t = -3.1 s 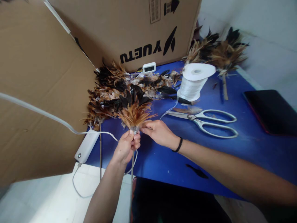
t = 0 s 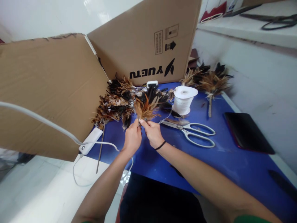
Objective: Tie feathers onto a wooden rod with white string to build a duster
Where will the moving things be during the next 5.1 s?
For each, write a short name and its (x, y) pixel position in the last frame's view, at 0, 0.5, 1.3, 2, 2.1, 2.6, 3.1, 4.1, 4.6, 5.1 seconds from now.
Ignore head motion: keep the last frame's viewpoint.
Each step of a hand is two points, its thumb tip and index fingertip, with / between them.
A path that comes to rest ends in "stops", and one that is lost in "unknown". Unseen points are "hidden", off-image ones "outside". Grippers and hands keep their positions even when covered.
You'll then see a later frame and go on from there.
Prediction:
left hand: (139, 126)/(141, 121) (142, 121)/(144, 124) (139, 126)/(139, 122) (144, 121)/(144, 123) (144, 119)/(146, 122) (140, 122)/(140, 129) (139, 123)/(141, 125) (139, 124)/(139, 119) (141, 121)/(144, 121) (141, 121)/(141, 129)

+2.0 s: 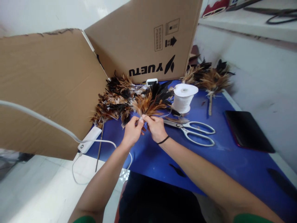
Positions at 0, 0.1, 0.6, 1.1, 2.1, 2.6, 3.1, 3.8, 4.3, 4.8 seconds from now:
feather duster on wooden rod: (145, 110) (145, 109) (142, 111) (142, 112) (142, 111) (142, 111) (140, 112) (143, 112) (141, 111) (139, 114)
left hand: (143, 119)/(143, 122) (143, 117)/(145, 121) (139, 121)/(139, 128) (138, 122)/(140, 124) (138, 123)/(138, 118) (140, 119)/(143, 120) (140, 120)/(140, 128) (139, 123)/(142, 123) (142, 119)/(143, 125) (141, 120)/(142, 125)
right hand: (143, 115)/(146, 123) (143, 115)/(146, 123) (140, 117)/(146, 125) (140, 119)/(142, 125) (140, 119)/(143, 125) (141, 117)/(144, 124) (140, 119)/(143, 127) (140, 119)/(142, 127) (140, 118)/(142, 126) (138, 120)/(142, 128)

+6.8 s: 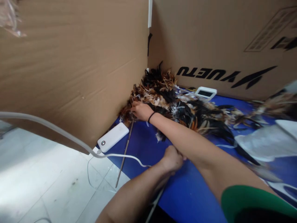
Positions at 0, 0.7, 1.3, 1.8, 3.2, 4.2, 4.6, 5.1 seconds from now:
feather duster on wooden rod: (197, 127) (190, 138) (192, 138) (191, 136) hidden (193, 137) (192, 137) (195, 137)
right hand: (133, 112)/(132, 113) (197, 155)/(191, 157) (193, 152)/(189, 156) (190, 150)/(189, 148) (126, 109)/(126, 110) (191, 152)/(186, 153) (191, 149)/(186, 153) (191, 149)/(188, 155)

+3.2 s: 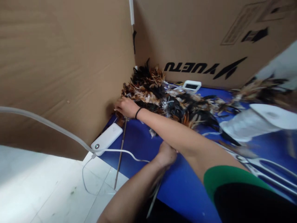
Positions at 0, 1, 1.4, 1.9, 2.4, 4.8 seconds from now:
right hand: (118, 109)/(118, 110) (183, 143)/(178, 145) (183, 141)/(179, 145) (183, 141)/(180, 146) (179, 139)/(178, 142) (122, 147)/(113, 135)

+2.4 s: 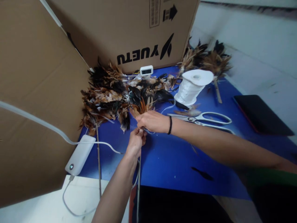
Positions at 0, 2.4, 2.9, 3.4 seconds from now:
right hand: (141, 126)/(143, 129) (97, 157)/(85, 150) (93, 136)/(89, 137) (93, 130)/(90, 132)

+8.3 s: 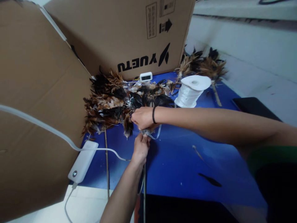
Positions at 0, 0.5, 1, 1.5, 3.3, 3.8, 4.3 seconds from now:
feather duster on wooden rod: (147, 127) (144, 123) (145, 121) (150, 118) (149, 138) (138, 132) (142, 128)
white string: (159, 132) (159, 132) (154, 134) hidden hidden (174, 128) (170, 121)
left hand: (148, 133)/(147, 138) (148, 131)/(143, 136) (150, 132)/(143, 137) (151, 139)/(152, 143) (143, 160)/(143, 169) (138, 144)/(137, 150) (141, 141)/(141, 145)
right hand: (142, 126)/(139, 125) (159, 137)/(154, 128) (162, 134)/(160, 138) (152, 134)/(155, 136) unknown

